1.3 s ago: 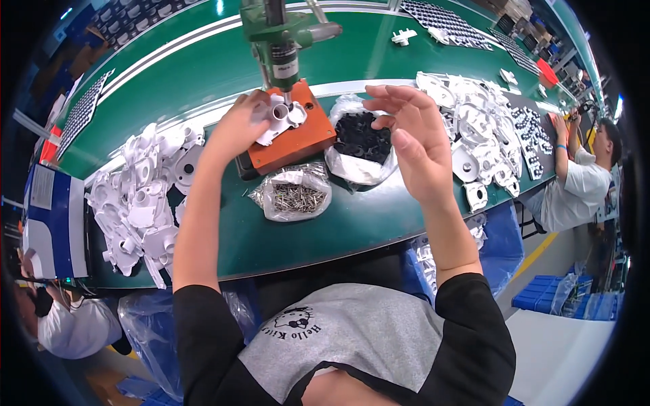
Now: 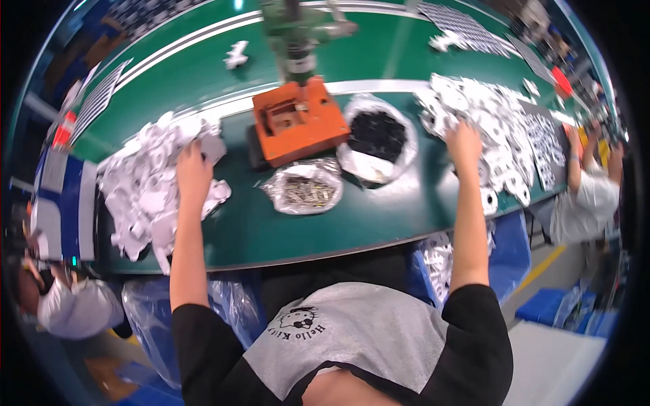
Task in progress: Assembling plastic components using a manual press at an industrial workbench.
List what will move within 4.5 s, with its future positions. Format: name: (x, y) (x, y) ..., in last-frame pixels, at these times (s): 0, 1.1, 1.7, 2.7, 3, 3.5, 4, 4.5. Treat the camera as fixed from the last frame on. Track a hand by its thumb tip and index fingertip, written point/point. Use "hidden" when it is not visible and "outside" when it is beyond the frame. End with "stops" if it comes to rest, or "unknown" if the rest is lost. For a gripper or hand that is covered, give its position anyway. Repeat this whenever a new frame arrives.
white plastic housing shell: (208, 149) (289, 166) (314, 170) (282, 112) (289, 111) (288, 113) (288, 113) hidden
white plastic mating bracket: (460, 124) (301, 182) (329, 168) (304, 114) (311, 115) (309, 116) (310, 116) hidden
small black plastic insert: hidden hidden hidden (374, 119) (315, 104) (313, 104) (307, 106) (307, 106)
left hand: (206, 159)/(197, 139) (261, 153)/(282, 152) (304, 197)/(303, 179) (299, 134)/(288, 122) (311, 138)/(294, 118) (310, 138)/(292, 117) (304, 137)/(289, 126) unknown
right hand: (449, 130)/(458, 127) (305, 209)/(289, 201) (348, 170)/(333, 176) (373, 114)/(371, 113) (317, 100)/(319, 95) (312, 104)/(316, 85) (316, 182)/(318, 179) (322, 184)/(321, 176)

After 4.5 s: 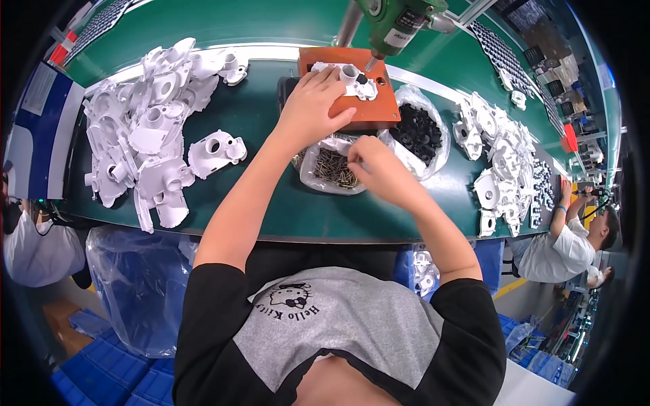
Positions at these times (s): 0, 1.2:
small metal pin: (348, 165) (363, 73)
right hand: (353, 164)/(354, 157) (364, 72)/(367, 69)

